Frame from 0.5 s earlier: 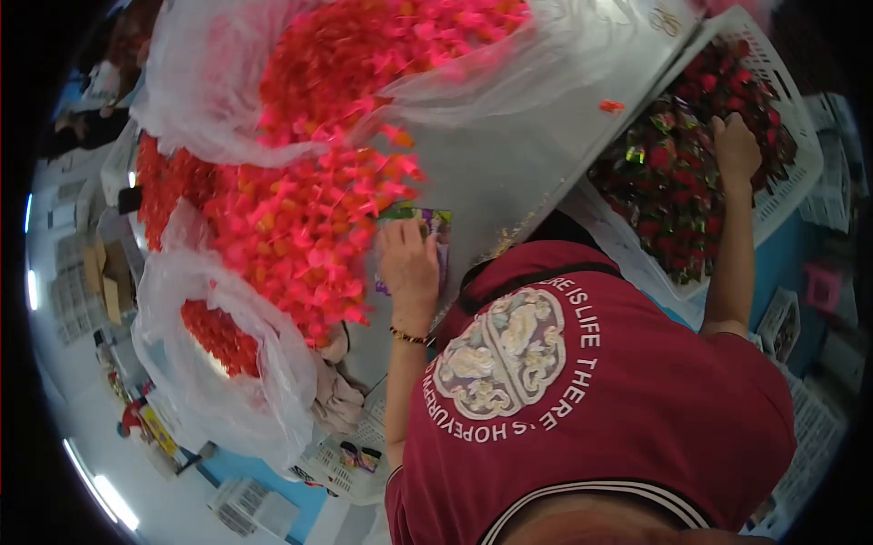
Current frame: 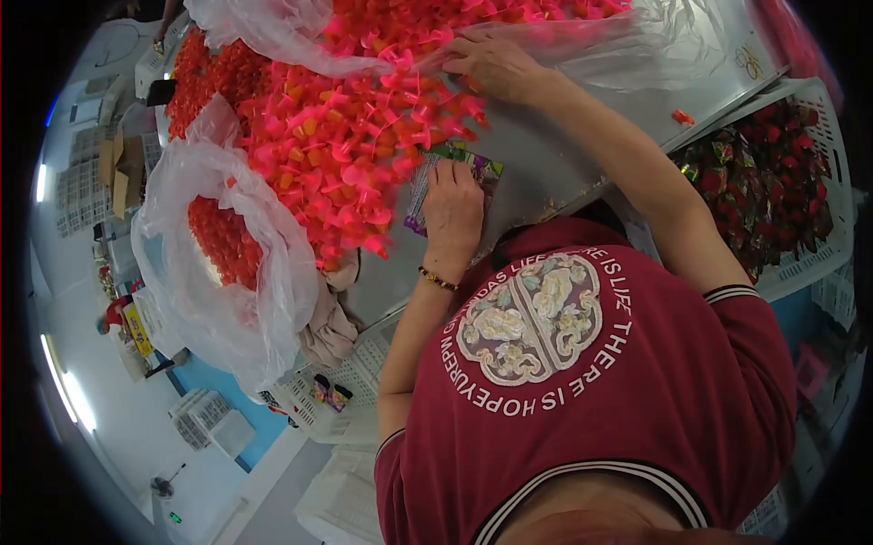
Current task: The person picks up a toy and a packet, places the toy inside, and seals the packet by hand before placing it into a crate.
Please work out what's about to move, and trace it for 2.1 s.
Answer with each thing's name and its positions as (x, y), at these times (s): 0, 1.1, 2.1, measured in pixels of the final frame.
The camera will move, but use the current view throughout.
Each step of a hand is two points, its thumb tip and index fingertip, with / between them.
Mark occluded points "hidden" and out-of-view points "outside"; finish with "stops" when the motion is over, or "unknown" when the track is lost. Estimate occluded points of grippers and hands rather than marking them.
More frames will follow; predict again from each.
small pink and orange toy: hidden (523, 106) (474, 160)
left hand: (471, 181)/(464, 173) (472, 171)/(466, 165) (444, 178)/(438, 181)
right hand: (467, 68)/(452, 63) (546, 109)/(550, 108) (501, 150)/(497, 146)

